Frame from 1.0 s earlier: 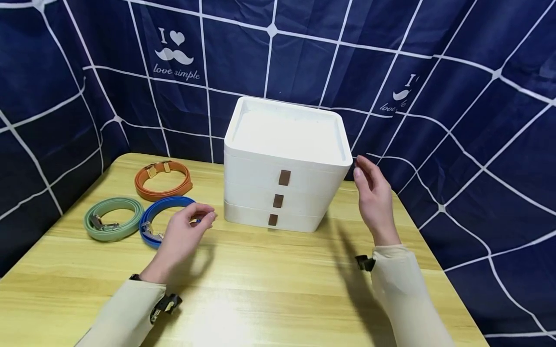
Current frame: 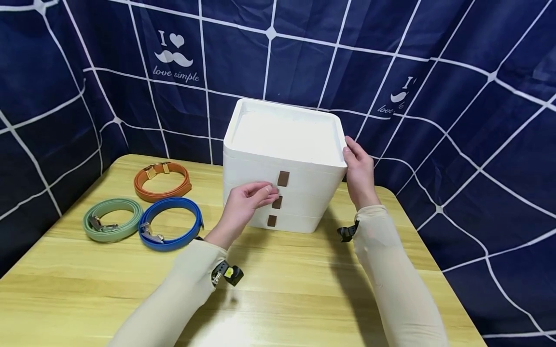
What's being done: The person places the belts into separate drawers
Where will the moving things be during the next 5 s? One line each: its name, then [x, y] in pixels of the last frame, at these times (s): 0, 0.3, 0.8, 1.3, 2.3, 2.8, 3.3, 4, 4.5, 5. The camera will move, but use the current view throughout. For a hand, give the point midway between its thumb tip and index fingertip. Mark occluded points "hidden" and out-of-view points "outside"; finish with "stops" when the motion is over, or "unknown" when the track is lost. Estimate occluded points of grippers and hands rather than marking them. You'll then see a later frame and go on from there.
white top drawer with brown pull tab: [283, 176] [283, 176] [284, 177] [284, 180] [285, 183] [285, 185] [285, 187] [285, 190] [285, 192] [285, 194]
left hand: [280, 187] [286, 185] [295, 179] [296, 182] [295, 187] [296, 190] [296, 192] [296, 197] [295, 199] [296, 202]

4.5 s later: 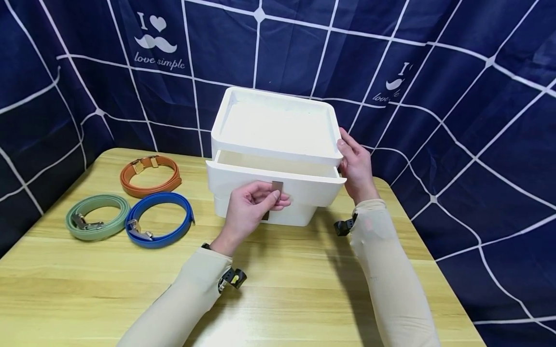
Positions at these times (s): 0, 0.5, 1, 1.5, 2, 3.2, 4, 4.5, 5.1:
white top drawer with brown pull tab: [277, 186] [277, 189] [277, 191] [277, 192] [277, 195] [276, 198] [277, 199] [276, 201] [277, 205]
left hand: [288, 193] [288, 196] [287, 199] [287, 201] [287, 203] [286, 206] [287, 208] [286, 210] [288, 214]

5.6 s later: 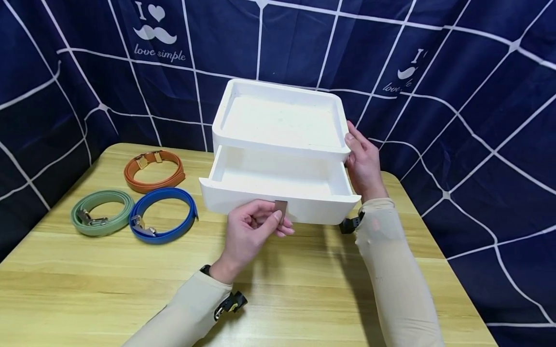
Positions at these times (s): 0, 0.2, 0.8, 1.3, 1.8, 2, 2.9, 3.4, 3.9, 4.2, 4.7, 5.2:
coiled blue belt: [162, 215] [162, 215] [162, 215] [162, 215] [162, 215] [162, 215] [162, 215] [163, 211] [163, 211] [163, 209] [169, 205] [163, 195]
left hand: [290, 216] [290, 216] [290, 218] [291, 220] [290, 221] [288, 224] [202, 228] [188, 235] [188, 234] [184, 229] [179, 224] [163, 208]

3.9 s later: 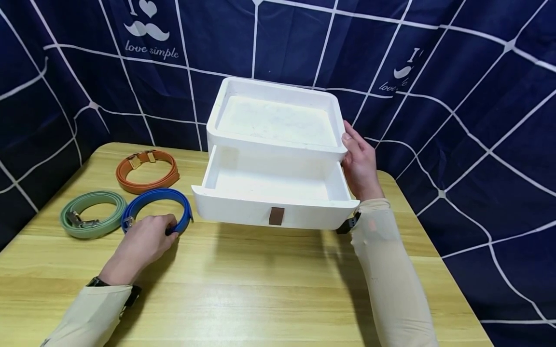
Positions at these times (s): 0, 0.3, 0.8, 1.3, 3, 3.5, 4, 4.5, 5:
coiled blue belt: [156, 213] [156, 210] [162, 207] [155, 196] [189, 165] [236, 169] [257, 175] [276, 179] [278, 176]
left hand: [182, 236] [178, 231] [173, 226] [156, 209] [155, 188] [212, 181] unknown

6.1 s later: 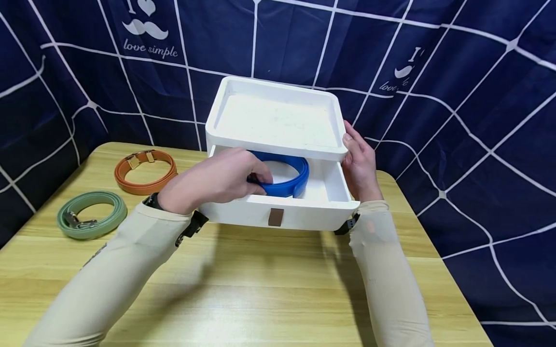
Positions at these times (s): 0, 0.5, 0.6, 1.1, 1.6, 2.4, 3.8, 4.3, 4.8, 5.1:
white top drawer with brown pull tab: [276, 212] [276, 212] [276, 212] [276, 212] [276, 212] [276, 212] [274, 207] [274, 202] stops
left hand: [275, 194] [275, 193] [275, 192] [267, 174] [265, 221] [281, 231] [284, 214] [283, 209] [283, 206] [284, 204]

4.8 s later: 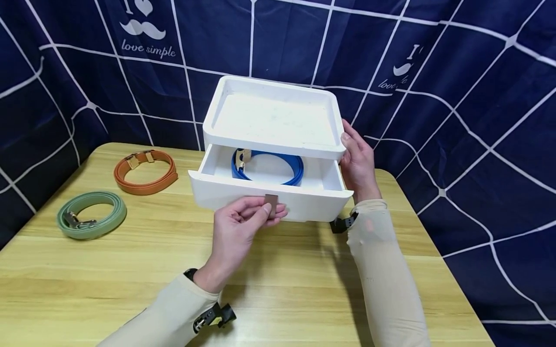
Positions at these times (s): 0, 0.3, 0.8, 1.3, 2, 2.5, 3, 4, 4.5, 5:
white top drawer with brown pull tab: [271, 200] [272, 198] [272, 194] [272, 191] [272, 189] [272, 186] [272, 184] [274, 178] [273, 176] hidden
left hand: [280, 205] [281, 202] [280, 199] [280, 196] [280, 193] unknown

